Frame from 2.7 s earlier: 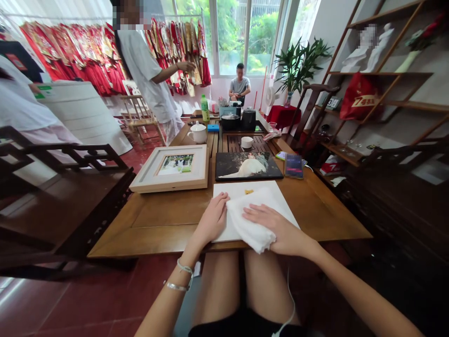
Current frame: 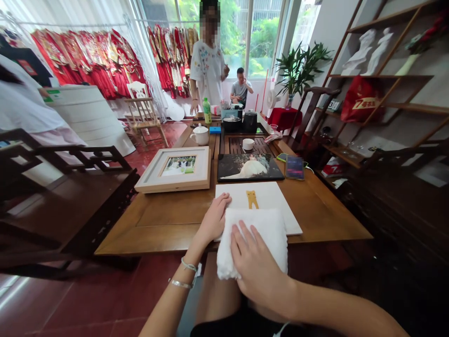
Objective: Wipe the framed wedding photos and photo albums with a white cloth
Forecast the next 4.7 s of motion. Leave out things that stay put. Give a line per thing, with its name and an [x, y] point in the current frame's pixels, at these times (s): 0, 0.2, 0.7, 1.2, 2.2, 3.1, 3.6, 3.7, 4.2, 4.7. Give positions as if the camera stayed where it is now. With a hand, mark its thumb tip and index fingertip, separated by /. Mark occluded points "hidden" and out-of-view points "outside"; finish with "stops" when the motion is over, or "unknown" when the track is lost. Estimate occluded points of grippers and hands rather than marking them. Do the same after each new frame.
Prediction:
white cloth: [253, 242] [255, 228] [231, 191] [250, 188] [279, 194] [266, 193] [271, 222] [272, 213] [270, 212] [267, 199]
right hand: [236, 272]/[225, 236] [246, 243]/[233, 219] [224, 191]/[220, 191] [257, 198]/[241, 188] [278, 203]/[264, 188] [258, 194]/[252, 180] [272, 231]/[255, 214] [274, 220]/[257, 206] [263, 217]/[252, 196] [263, 206]/[250, 188]

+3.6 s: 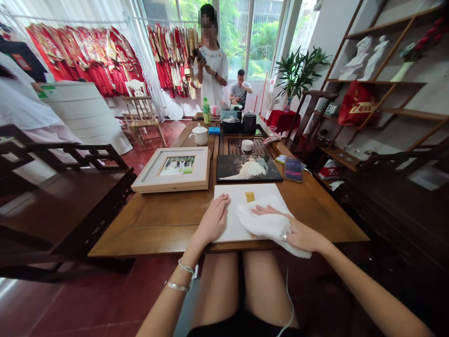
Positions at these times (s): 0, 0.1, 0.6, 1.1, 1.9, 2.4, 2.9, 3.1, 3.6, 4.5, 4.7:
white cloth: [270, 224] [271, 214] [269, 213] [266, 201] [253, 224] [251, 209] [256, 196] [258, 192] [274, 223] stops
right hand: [271, 232]/[254, 215] [273, 222]/[256, 208] [262, 219]/[251, 197] [261, 207]/[249, 190] [234, 239]/[232, 215] [242, 206]/[237, 202] unknown

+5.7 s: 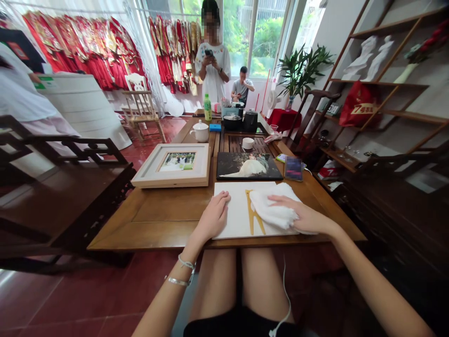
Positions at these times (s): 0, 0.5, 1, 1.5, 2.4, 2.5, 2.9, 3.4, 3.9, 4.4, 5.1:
white cloth: [275, 206] [257, 200] [267, 203] [254, 218] [235, 186] [243, 188] [278, 196] [272, 200] [253, 209] [254, 216] [260, 223]
right hand: [286, 220]/[270, 209] [258, 220]/[241, 202] [273, 216]/[258, 200] [244, 238]/[230, 213] [229, 186]/[225, 187] unknown

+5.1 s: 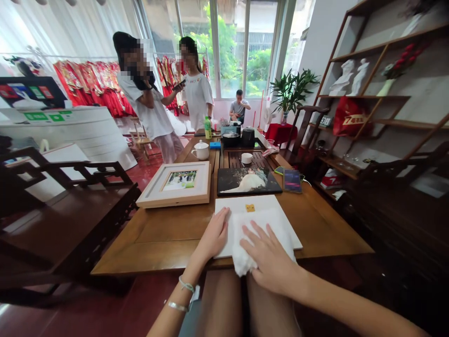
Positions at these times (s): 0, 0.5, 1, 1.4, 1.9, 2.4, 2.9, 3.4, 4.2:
white cloth: [261, 239] [267, 207] [274, 255] [267, 206] [278, 228] [276, 204] [287, 234] [275, 206] [258, 204]
right hand: [256, 264]/[239, 243] [263, 215]/[251, 198] [296, 279]/[254, 257] [264, 214]/[253, 199] [290, 246]/[264, 230] [281, 222]/[260, 203] [308, 255]/[272, 235] [280, 225]/[259, 207] [258, 214]/[240, 203]

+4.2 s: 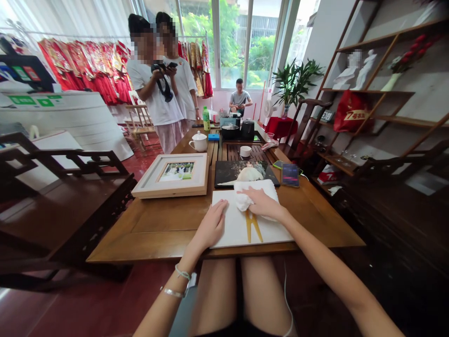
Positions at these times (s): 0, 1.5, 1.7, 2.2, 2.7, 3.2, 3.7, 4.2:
white cloth: [255, 197] [247, 222] [243, 203] [236, 196] [245, 215] [266, 198] [246, 212] [250, 207]
left hand: [223, 215]/[229, 203] [224, 215]/[229, 202] [224, 215]/[228, 201] [225, 214]/[231, 206] [223, 213]/[221, 197] [225, 214]/[228, 202] [224, 216]/[222, 196] [224, 215]/[230, 203]
right hand: [255, 206]/[238, 195] [242, 225]/[236, 220] [236, 201]/[236, 201] [232, 198]/[231, 199] [239, 234]/[228, 221] [267, 212]/[255, 196] [240, 234]/[227, 215] [244, 223]/[233, 206]

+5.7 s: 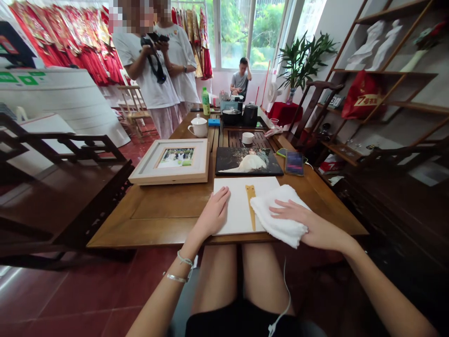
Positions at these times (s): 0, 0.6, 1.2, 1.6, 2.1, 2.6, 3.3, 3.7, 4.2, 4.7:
white cloth: [280, 214] [279, 199] [271, 185] [281, 211] [262, 186] [255, 215] [243, 183] [250, 228] [256, 190] [265, 205]
right hand: [292, 229]/[270, 217] [291, 219]/[267, 199] [278, 200]/[260, 182] [290, 231]/[266, 207] [252, 200]/[243, 182] [249, 236]/[235, 213] [239, 192]/[235, 191] [234, 248]/[226, 228] [249, 203]/[240, 189] [274, 223]/[251, 204]

